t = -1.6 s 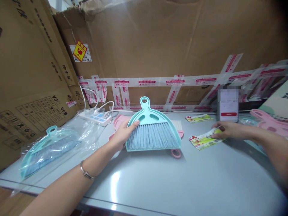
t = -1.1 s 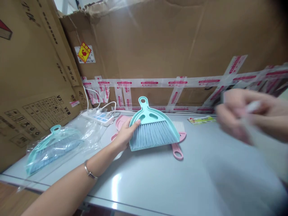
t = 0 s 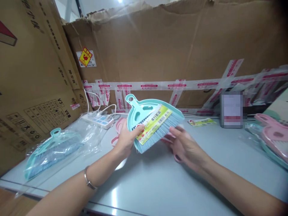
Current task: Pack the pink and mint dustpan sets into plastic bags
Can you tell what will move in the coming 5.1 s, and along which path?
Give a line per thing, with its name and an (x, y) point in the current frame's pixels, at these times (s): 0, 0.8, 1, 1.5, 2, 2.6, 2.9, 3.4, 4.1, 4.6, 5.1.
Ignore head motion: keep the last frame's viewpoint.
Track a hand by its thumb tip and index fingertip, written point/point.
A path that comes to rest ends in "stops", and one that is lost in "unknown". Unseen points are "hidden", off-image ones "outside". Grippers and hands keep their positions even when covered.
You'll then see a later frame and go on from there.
mint dustpan and brush set: (152, 121) (166, 126) (163, 131) (159, 141) (161, 134) (160, 132) (163, 129) (167, 128) (155, 114) (160, 120) (159, 117)
green and yellow label card: (154, 125) (167, 130) (165, 137) (157, 145) (161, 141) (167, 136) (165, 135) (169, 131) (155, 119) (161, 124) (159, 126)
clear plastic bag: (91, 130) (91, 126) (119, 111) (147, 114) (154, 119) (155, 119) (155, 118) (162, 126) (155, 119) (160, 127) (161, 124)
left hand: (147, 125)/(141, 118) (98, 115)/(91, 123) (109, 111)/(109, 114) (146, 127)/(147, 127) (150, 131)/(153, 130) (156, 140)/(158, 139) (137, 117)/(128, 106) (154, 131)/(156, 127) (145, 131)/(144, 122) (146, 127)/(146, 128) (150, 134)/(146, 124)
right hand: (169, 125)/(171, 123) (170, 129)/(170, 126) (170, 131)/(169, 127) (163, 138)/(161, 133) (163, 137)/(162, 132) (165, 136)/(165, 131) (168, 135)/(169, 128) (171, 130)/(174, 124) (175, 138)/(177, 145) (170, 130)/(169, 126) (172, 132)/(169, 125)

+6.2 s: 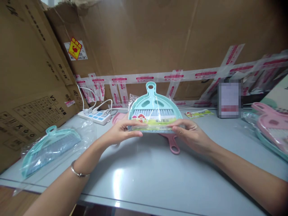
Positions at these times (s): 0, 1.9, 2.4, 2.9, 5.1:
pink dustpan: (119, 119) (119, 119) (127, 124) (124, 120) (145, 136)
pink brush with white bristles: (170, 137) (170, 137) (170, 137) (170, 137) (209, 115)
green and yellow label card: (153, 122) hidden outside stops
left hand: (143, 133)/(147, 126) (137, 122)/(138, 112) (125, 135)/(120, 130) (115, 123)/(116, 119) (138, 119)/(141, 117)

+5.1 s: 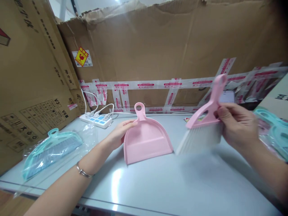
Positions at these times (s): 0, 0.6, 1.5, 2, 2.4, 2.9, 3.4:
pink dustpan: (146, 139) (157, 151) (169, 173) (169, 174) (163, 162) (154, 150) (155, 149)
pink brush with white bristles: (205, 121) (160, 144) (165, 157) (165, 158) (160, 150) (153, 141) (152, 140)
left hand: (140, 123)/(142, 122) (155, 135)/(157, 129) (162, 145)/(165, 144) (162, 146)/(162, 146) (155, 139)/(155, 139) (148, 132)/(148, 131) (148, 131)/(147, 130)
right hand: (215, 110)/(209, 108) (167, 131)/(164, 128) (159, 140)/(164, 147) (157, 139)/(162, 147) unknown

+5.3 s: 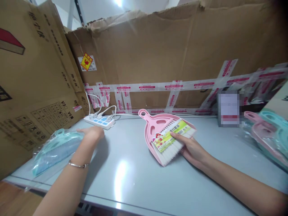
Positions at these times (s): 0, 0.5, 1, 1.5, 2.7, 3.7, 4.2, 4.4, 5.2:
pink dustpan: (166, 136) (186, 120) (186, 121) (178, 129) (167, 138) (164, 131) (156, 126) (160, 129) (159, 128)
pink brush with white bristles: (162, 130) (183, 114) (182, 117) (176, 123) (163, 132) (161, 127) (154, 123) (157, 126) (158, 125)
green and yellow label card: (171, 136) (195, 120) (193, 122) (186, 126) (172, 139) (170, 136) (159, 132) (160, 136) (160, 129)
clear plastic bag: (76, 139) (149, 130) (145, 136) (135, 128) (143, 123) (161, 123) (155, 121) (158, 125) (159, 131)
left hand: (108, 132)/(106, 132) (149, 156)/(152, 161) (163, 156)/(163, 143) (138, 136)/(138, 131) (148, 136)/(146, 138) (161, 140)/(155, 129) (149, 135)/(145, 125) (150, 137)/(147, 127) (150, 136)/(145, 129)
right hand: (169, 132)/(170, 128) (190, 119)/(192, 114) (189, 120)/(191, 114) (182, 125)/(183, 119) (169, 138)/(168, 129) (169, 135)/(171, 126) (178, 127)/(185, 131) (171, 135)/(169, 131) (170, 138)/(168, 134)

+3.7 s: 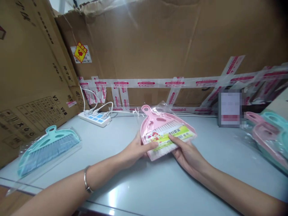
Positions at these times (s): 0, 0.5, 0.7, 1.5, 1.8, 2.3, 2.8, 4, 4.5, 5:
pink dustpan: (163, 131) (154, 126) (158, 129) (157, 128) (160, 123) (160, 116) (161, 126) (149, 121) (158, 132) (160, 134)
pink brush with white bristles: (160, 127) (151, 121) (154, 125) (156, 124) (158, 119) (157, 111) (162, 118) (150, 117) (156, 126) (154, 130)
green and yellow label card: (169, 137) (157, 132) (158, 137) (158, 130) (160, 124) (160, 119) (159, 132) (155, 126) (174, 151) (180, 149)
clear plastic bag: (160, 123) (154, 120) (157, 125) (157, 131) (160, 128) (160, 125) (159, 130) (151, 127) (148, 124) (77, 102)
left hand: (159, 141)/(153, 128) (146, 135)/(142, 124) (147, 138)/(145, 126) (147, 136)/(142, 128) (148, 135)/(141, 124) (147, 142)/(145, 125) (141, 129)/(141, 131) (135, 122)/(134, 120) (141, 124)/(140, 129) (72, 101)/(61, 104)
right hand: (168, 135)/(170, 125) (177, 127)/(185, 131) (170, 135)/(168, 131) (168, 139)/(166, 134) (170, 133)/(172, 138) (175, 136)/(176, 145) (173, 161)/(189, 117) (167, 137)/(166, 135) (166, 137)/(165, 134) (170, 137)/(166, 133)

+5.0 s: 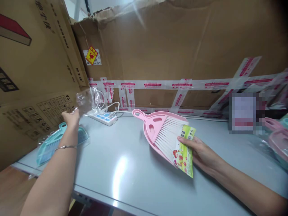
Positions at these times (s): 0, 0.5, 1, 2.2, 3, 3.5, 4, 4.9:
mint dustpan and brush set: (284, 121) (284, 121) (284, 121) (284, 121) (225, 127) (173, 133) hidden hidden
pink dustpan: (165, 134) (164, 138) (163, 153) (130, 133) (136, 131) stops
pink brush with white bristles: (160, 129) (164, 134) (161, 151) (160, 135) (166, 134) stops
green and yellow label card: hidden hidden hidden hidden hidden (172, 136) (171, 137) (216, 148)
green and yellow label card: (185, 150) (190, 154) (211, 139) stops
clear plastic bag: outside outside outside outside (217, 142) (171, 140) (145, 114) (85, 115)
clear plastic bag: (88, 101) (83, 105) stops
left hand: (83, 100)/(74, 102) (151, 123)/(151, 117) (149, 133)/(155, 125) (117, 143)/(124, 144) (125, 132)/(132, 128) (155, 120)/(151, 126) (125, 106)/(134, 117) (151, 120)/(150, 110)
right hand: (176, 138)/(171, 134) (179, 141)/(175, 140) (164, 141)/(163, 131) (175, 134)/(160, 132) unknown

